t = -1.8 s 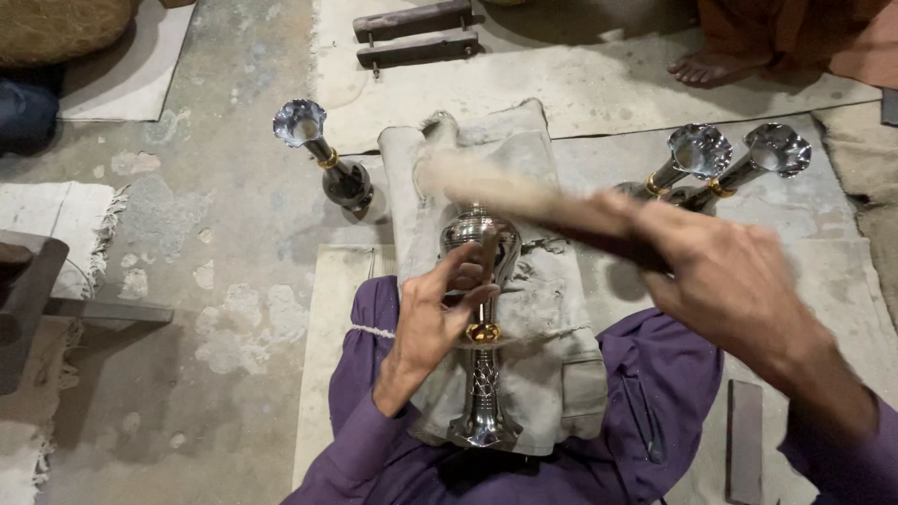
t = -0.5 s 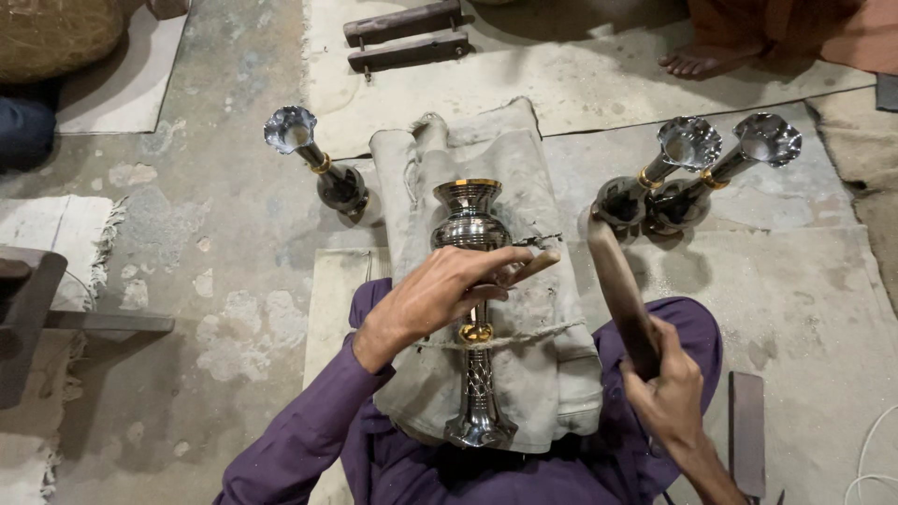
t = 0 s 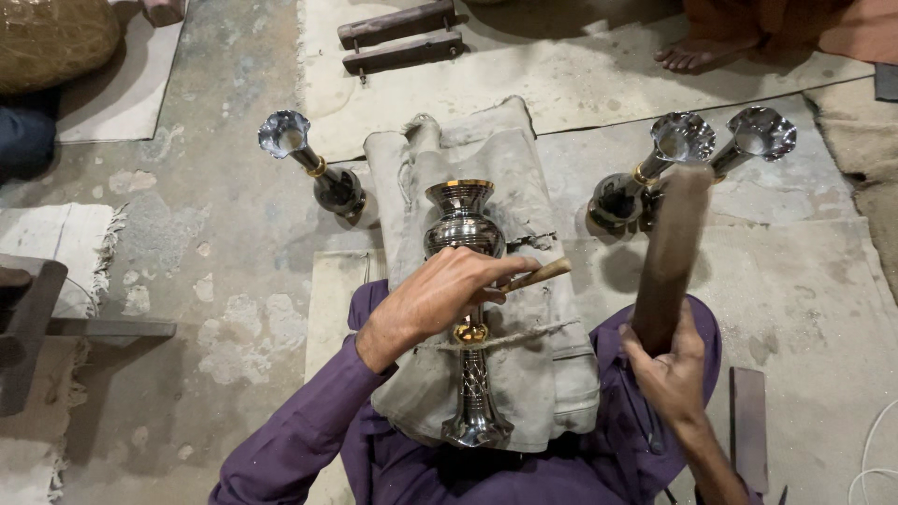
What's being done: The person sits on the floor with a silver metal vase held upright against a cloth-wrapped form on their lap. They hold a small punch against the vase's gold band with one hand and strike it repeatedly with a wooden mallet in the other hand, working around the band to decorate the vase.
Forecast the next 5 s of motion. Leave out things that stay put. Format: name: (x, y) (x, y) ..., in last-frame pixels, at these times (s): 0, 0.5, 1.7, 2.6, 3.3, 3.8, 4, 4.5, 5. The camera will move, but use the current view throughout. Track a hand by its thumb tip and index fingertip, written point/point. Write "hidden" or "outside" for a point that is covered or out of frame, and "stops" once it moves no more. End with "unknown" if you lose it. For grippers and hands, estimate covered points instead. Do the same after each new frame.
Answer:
flat wooden mallet: (668, 267) (635, 290) (584, 239) (614, 229) (637, 302) (611, 339) (598, 367) (458, 444) (665, 348)
small wooden-handled punch: (533, 278) (540, 278) (466, 278) (499, 261) (529, 270) (534, 282) (489, 264) (409, 334) (423, 256)
left hand: (493, 304)/(533, 259) (498, 290)/(535, 263) (479, 295)/(460, 260) (488, 291)/(492, 243) (486, 291)/(525, 252) (498, 289)/(531, 266) (490, 302)/(497, 253) (440, 344)/(404, 323) (443, 288)/(420, 238)
right hand: (628, 331)/(647, 286) (629, 333)/(642, 293) (628, 269)/(613, 215) (651, 284)/(642, 220) (636, 348)/(651, 285) (622, 403)/(640, 345) (584, 419)/(605, 368) (525, 456)/(507, 411) (568, 378)/(581, 364)

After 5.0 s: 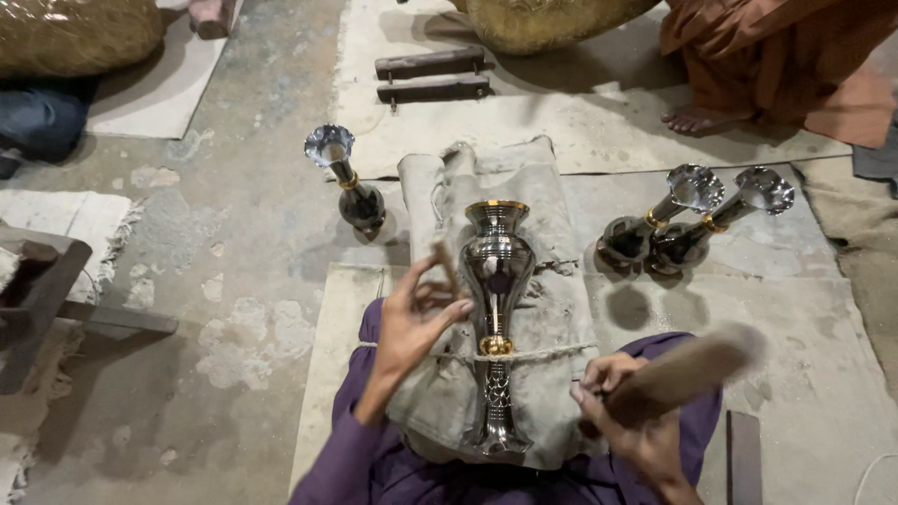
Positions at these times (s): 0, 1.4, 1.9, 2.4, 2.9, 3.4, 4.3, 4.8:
flat wooden mallet: (678, 379) (692, 307) (673, 265) (648, 240) (630, 238) (623, 237) (631, 259) (625, 332)
small wooden-handled punch: (448, 271) (544, 311) (528, 298) (497, 283) (476, 286) (477, 286) (524, 281) (540, 314)
left hand: (465, 303)/(445, 254) (516, 326)/(545, 296) (509, 322)/(527, 283) (498, 310)/(492, 269) (497, 308)/(472, 273) (498, 307)/(473, 268) (502, 313)/(519, 266) (510, 333)/(542, 294)
right hand: (581, 403)/(594, 390) (681, 343)/(701, 302) (694, 315)/(691, 257) (692, 300)/(677, 227) (650, 267)/(618, 220) (618, 250)/(586, 206) (667, 305)/(662, 243) (662, 365)/(678, 321)

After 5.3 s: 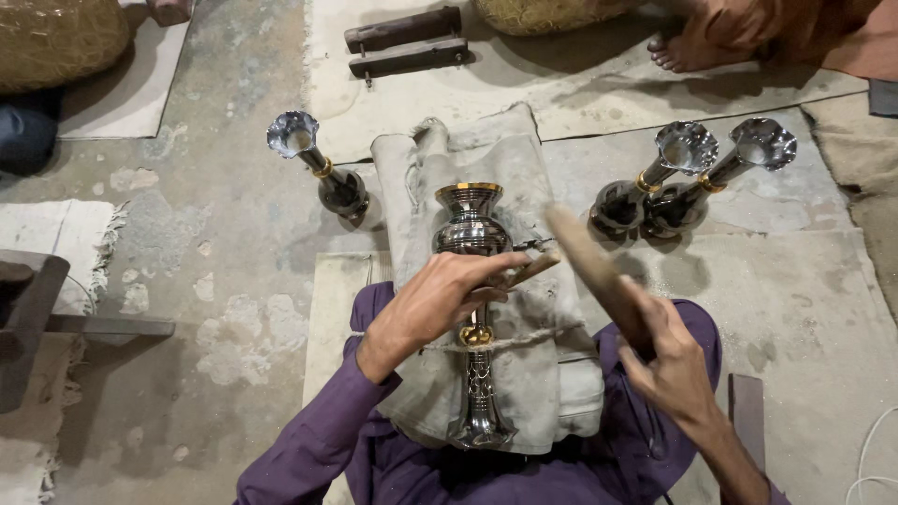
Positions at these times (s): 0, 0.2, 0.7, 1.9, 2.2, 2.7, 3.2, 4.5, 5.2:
flat wooden mallet: (606, 283) (597, 280) (636, 289) (615, 256) (590, 236) (610, 242) (612, 243) (621, 312) (579, 383)
small wooden-handled punch: (529, 271) (533, 273) (537, 279) (461, 277) (454, 281) (462, 283) (488, 267) (534, 281) (530, 281)
left hand: (500, 301)/(527, 251) (501, 301)/(528, 255) (485, 296)/(531, 263) (479, 292)/(455, 254) (474, 297)/(442, 264) (478, 293)/(460, 264) (484, 292)/(486, 253) (487, 295)/(532, 265) (497, 292)/(529, 272)
right hand: (620, 344)/(630, 288) (619, 339)/(623, 280) (648, 325)/(663, 288) (641, 287)/(618, 231) (620, 261)/(604, 208) (617, 266)/(586, 211) (644, 263)/(624, 215) (639, 374)/(657, 315) (590, 435)/(604, 385)

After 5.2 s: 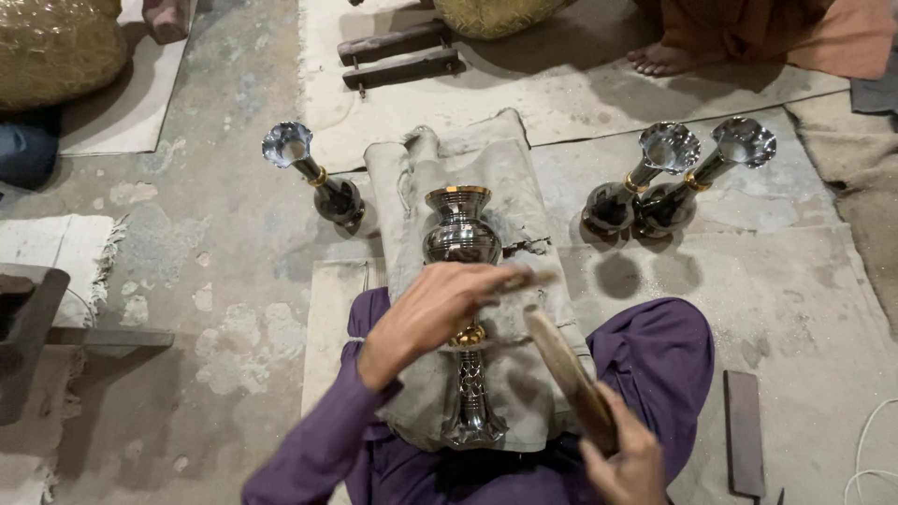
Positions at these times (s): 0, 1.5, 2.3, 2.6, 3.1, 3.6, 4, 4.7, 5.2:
flat wooden mallet: (575, 383) (614, 257) (614, 280) (652, 266) (645, 219) (617, 209) (615, 215) (573, 196) (586, 206)
small wooden-handled punch: (522, 282) (502, 272) (514, 290) (518, 291) (500, 277) (479, 270) (453, 272) (452, 268) (469, 266)
left hand: (490, 294)/(521, 273) (489, 299)/(505, 260) (490, 308)/(517, 273) (492, 312)/(514, 275) (483, 305)/(494, 263) (480, 299)/(472, 258) (477, 292)/(449, 263) (474, 290)/(451, 257) (478, 297)/(466, 254)
right hand: (588, 435)/(600, 384) (603, 342)/(614, 306) (677, 307)/(670, 263) (678, 308)/(682, 257) (674, 280)/(663, 218) (655, 268)/(634, 197) (642, 244)/(599, 187) (581, 209)/(533, 167) (622, 231)/(589, 180)

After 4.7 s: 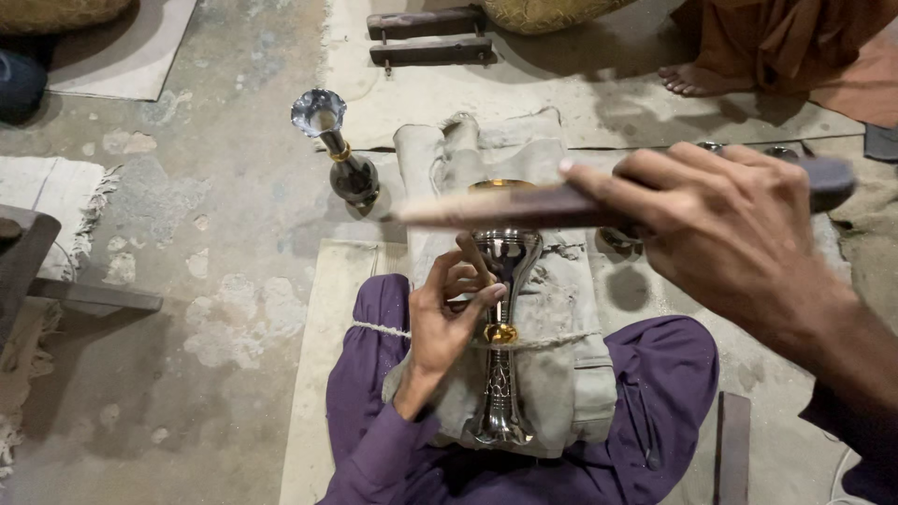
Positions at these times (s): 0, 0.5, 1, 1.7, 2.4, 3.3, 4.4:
flat wooden mallet: (624, 201) (629, 213) (655, 251) (655, 331) (609, 285) (619, 238) (626, 251)
small wooden-handled punch: (477, 261) (497, 261) (532, 270) (527, 274) (552, 283) (504, 263) (510, 265)
left hand: (498, 286)/(477, 249) (502, 293)/(495, 248) (512, 302)/(529, 251) (509, 301)/(534, 252) (505, 299)/(552, 267) (500, 288)/(504, 243) (497, 291)/(502, 245)
right hand: (629, 215)/(587, 166) (663, 242)/(637, 187) (682, 291)/(685, 235) (638, 367)/(662, 320) (636, 341)/(650, 318) (649, 305)/(658, 249) (644, 276)/(631, 222)

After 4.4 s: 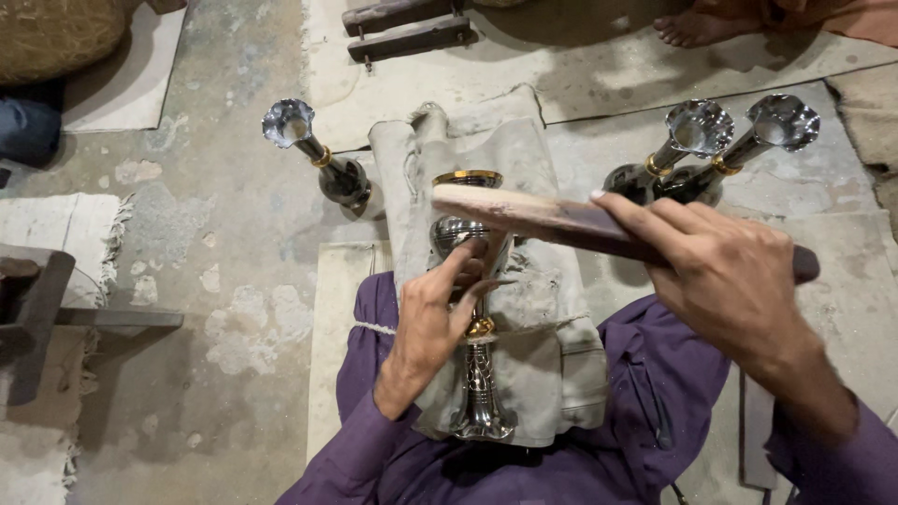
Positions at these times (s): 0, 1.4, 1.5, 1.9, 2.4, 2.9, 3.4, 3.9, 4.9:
flat wooden mallet: (610, 231) (617, 317) (626, 318) (712, 308) (544, 399) (469, 436) (603, 369) (649, 249) (663, 262)
small wooden-handled punch: (491, 257) (538, 280) (536, 270) (539, 275) (430, 298) (427, 332) (431, 266) (516, 259) (514, 273)
left hand: (482, 284)/(480, 237) (502, 301)/(535, 265) (507, 296)/(537, 248) (502, 296)/(540, 255) (451, 316)/(429, 277) (459, 346)/(424, 314) (446, 291)/(430, 251) (493, 290)/(513, 246) (492, 296)/(515, 254)
right hand: (632, 255)/(613, 201) (635, 381)/(646, 329) (641, 379)/(656, 327) (645, 355)/(665, 328) (546, 440)/(553, 401) (538, 445)/(519, 405) (580, 402)/(581, 363) (607, 334)/(622, 314) (654, 319)/(668, 268)

